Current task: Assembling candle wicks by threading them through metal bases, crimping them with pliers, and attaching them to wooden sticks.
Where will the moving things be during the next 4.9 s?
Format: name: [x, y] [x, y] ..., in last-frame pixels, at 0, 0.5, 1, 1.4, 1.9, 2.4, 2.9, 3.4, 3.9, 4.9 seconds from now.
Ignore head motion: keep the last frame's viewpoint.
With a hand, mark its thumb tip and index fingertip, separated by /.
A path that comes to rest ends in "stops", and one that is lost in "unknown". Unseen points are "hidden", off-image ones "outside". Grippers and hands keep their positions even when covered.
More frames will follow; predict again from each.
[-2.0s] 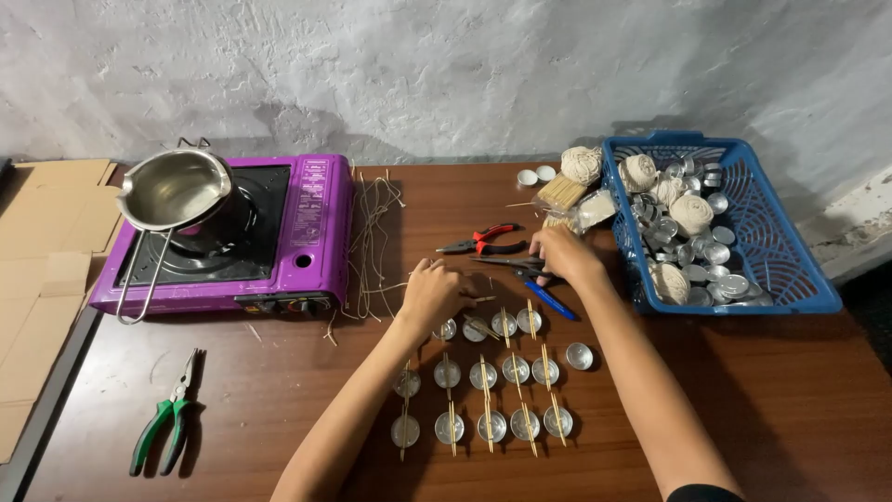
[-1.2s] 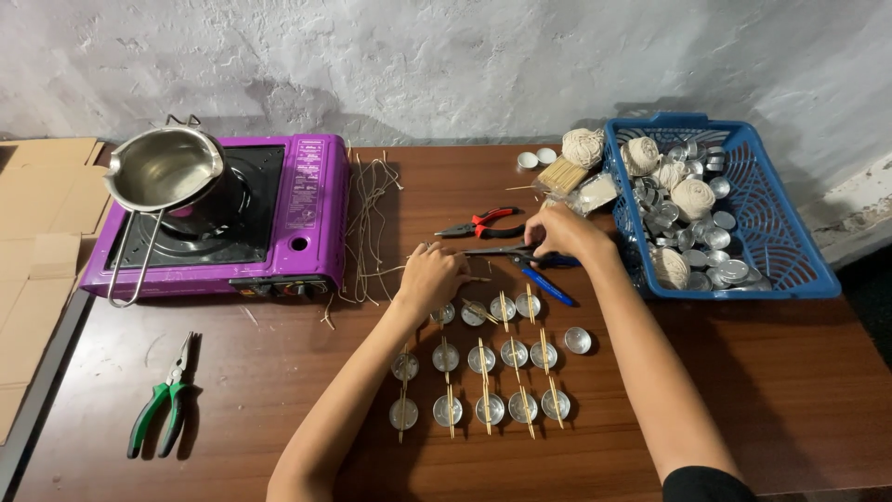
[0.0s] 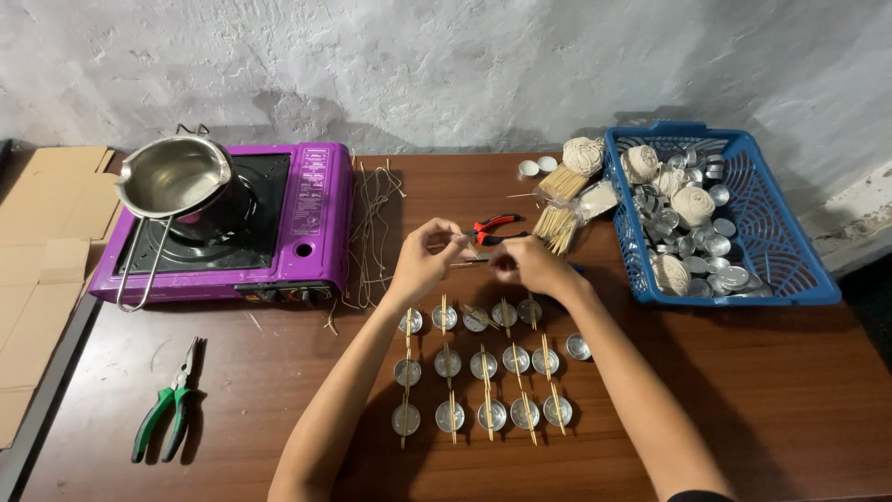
wooden stick wick holder: hidden [480, 239] [487, 238] [491, 238] [495, 242] [500, 241] [495, 249] stops
left hand: [468, 241]/[466, 232] [467, 228]/[462, 233] [476, 233]/[471, 240] [477, 235]/[479, 242] [486, 239]/[484, 249] [479, 241]/[482, 247] [494, 246]/[492, 252] stops
right hand: [492, 278]/[496, 270] [493, 251]/[493, 244] [495, 245]/[493, 243] [503, 239]/[503, 234] [498, 244]/[496, 237] [499, 249]/[503, 215] [503, 246]/[498, 245] stops

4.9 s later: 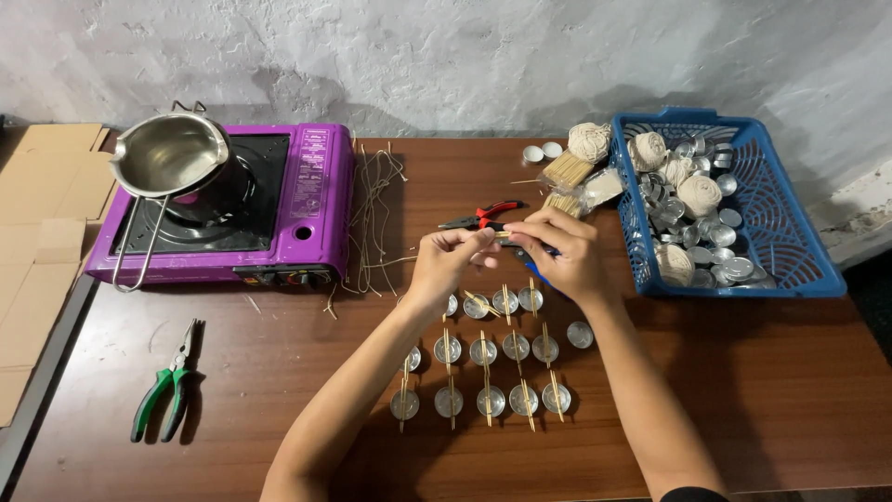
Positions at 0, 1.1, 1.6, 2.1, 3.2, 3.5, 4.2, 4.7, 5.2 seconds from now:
wooden stick wick holder: [502, 236] [498, 234] [490, 270] hidden hidden hidden hidden hidden hidden
long waxed wick string: [399, 261] hidden [453, 251] stops
left hand: [496, 232]/[496, 241] [477, 248]/[472, 234] [439, 275]/[437, 268] stops
right hand: [507, 231]/[505, 228] [519, 235]/[517, 233] [502, 269]/[502, 262] [470, 292]/[474, 290] [472, 285]/[477, 288] [476, 283]/[472, 285] [479, 287]/[479, 289] [476, 285]/[475, 288] [481, 281]/[482, 282]

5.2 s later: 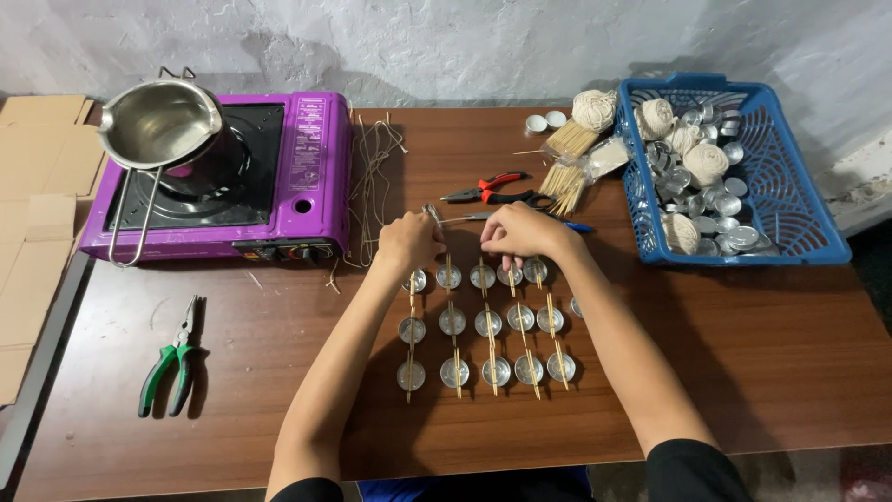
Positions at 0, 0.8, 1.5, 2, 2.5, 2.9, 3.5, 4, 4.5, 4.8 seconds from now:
wooden stick wick holder: hidden [501, 242] [501, 242] [501, 242] [501, 242] [501, 242] [495, 237] [530, 242] [563, 265] [579, 265]
aluminium tealight cup: [576, 307] [576, 307] [585, 305] [575, 272] [568, 269] stops
blue-handled cutters: [574, 226] [555, 249] [562, 236] stops
long waxed wick string: [452, 220] [451, 219] [450, 218] [454, 218] [454, 218] [452, 219] [450, 221] [425, 226] stops
left hand: [442, 249]/[439, 245] [437, 244]/[432, 237] [440, 246]/[434, 238] [440, 246]/[435, 239] [440, 247]/[434, 239] [441, 246]/[433, 239] [437, 235]/[428, 235] [519, 238]/[516, 230] [559, 257]/[556, 234] [577, 250]/[571, 227]
right hand: [487, 252]/[488, 254] [575, 276]/[574, 252] [596, 311]/[587, 272] [579, 288]/[582, 257] [575, 284]/[577, 254] [551, 247]/[546, 241] [510, 233]/[520, 230] [545, 250]/[541, 250] [576, 275]/[576, 267] [585, 279]/[585, 272]

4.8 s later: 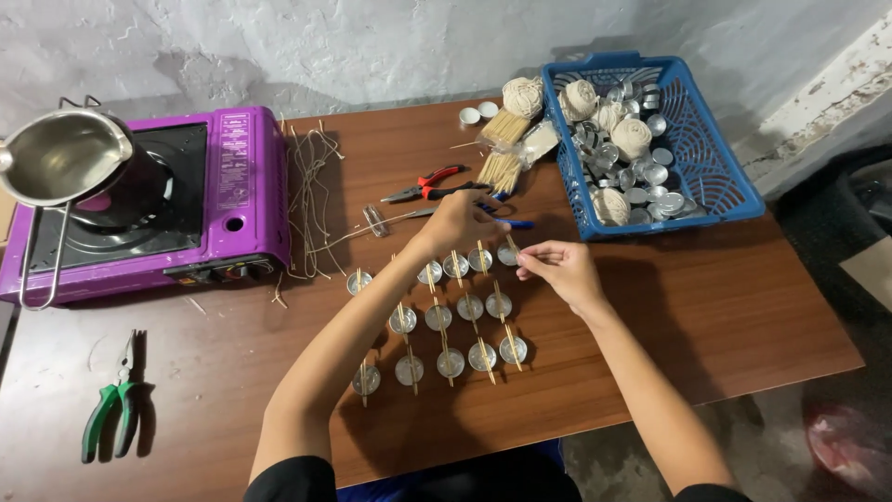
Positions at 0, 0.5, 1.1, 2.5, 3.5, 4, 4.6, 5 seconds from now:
left hand: [507, 232]/[501, 211] [512, 237]/[502, 210] [506, 237]/[496, 213] [422, 214]/[411, 211] [317, 253]/[327, 279] [324, 255]/[332, 280] stops

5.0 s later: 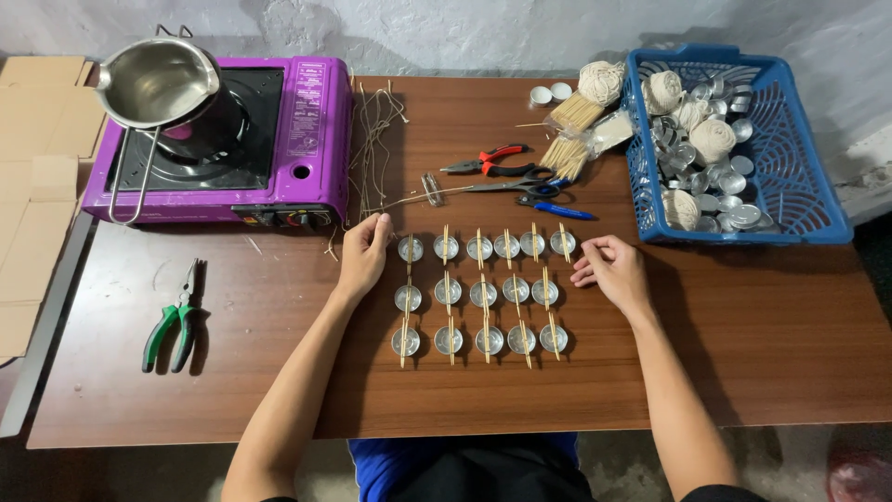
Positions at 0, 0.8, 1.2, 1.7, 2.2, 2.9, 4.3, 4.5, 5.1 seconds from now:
aluminium tealight cup: hidden hidden hidden hidden [745, 184] [734, 171] [597, 209] [599, 234] [584, 249]
long waxed wick string: [421, 197] [421, 197] [421, 197] [421, 197] [421, 197] [421, 197] [421, 197] [421, 197] [444, 176]
left hand: [386, 216]/[389, 240] [389, 216]/[392, 242] [404, 216]/[405, 241] [644, 217]/[651, 196] [667, 226]/[669, 218] [668, 227]/[670, 221] [430, 208]/[434, 195] [420, 209]/[420, 191] [452, 183]/[447, 179]
right hand: [586, 247]/[582, 247] [583, 266]/[586, 222] [596, 284]/[594, 247] [718, 207]/[713, 218] [725, 198]/[728, 185] [716, 194]/[730, 168] [593, 230]/[592, 205] [599, 258]/[598, 230] [582, 219]/[574, 206]

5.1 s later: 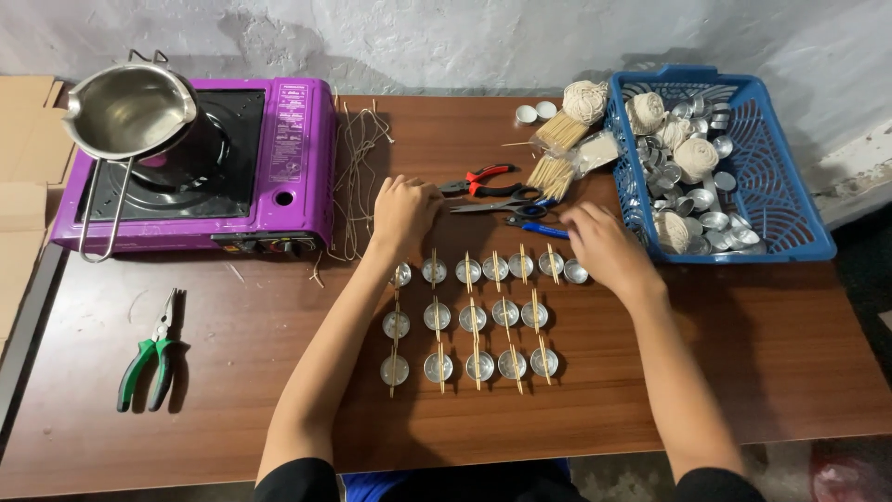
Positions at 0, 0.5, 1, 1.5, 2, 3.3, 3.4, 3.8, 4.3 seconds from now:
scissors with dark handles: [502, 208] [506, 208] [549, 188] [494, 218] [489, 236] [497, 197] [497, 198] [494, 197] [468, 205]
long waxed wick string: [444, 195] [454, 180] [470, 180] [476, 193] [473, 210] [434, 218] [434, 218] [434, 218] hidden
small metal wick base: hidden hidden hidden hidden hidden hidden hidden [425, 203] [422, 172]
left hand: [440, 203]/[435, 199] [457, 184]/[456, 178] [466, 184]/[466, 180] [477, 203]/[476, 197] [478, 214]/[473, 206] [415, 220]/[419, 200] [416, 218]/[417, 199] [418, 205]/[412, 195] [416, 178]/[413, 172]
right hand: [571, 239]/[563, 226] [533, 212]/[514, 193] [548, 229]/[548, 192] [485, 241]/[500, 247] [477, 252]/[487, 268] [542, 199]/[523, 178] [541, 199]/[522, 182] [524, 185]/[512, 169] [466, 187]/[461, 159]

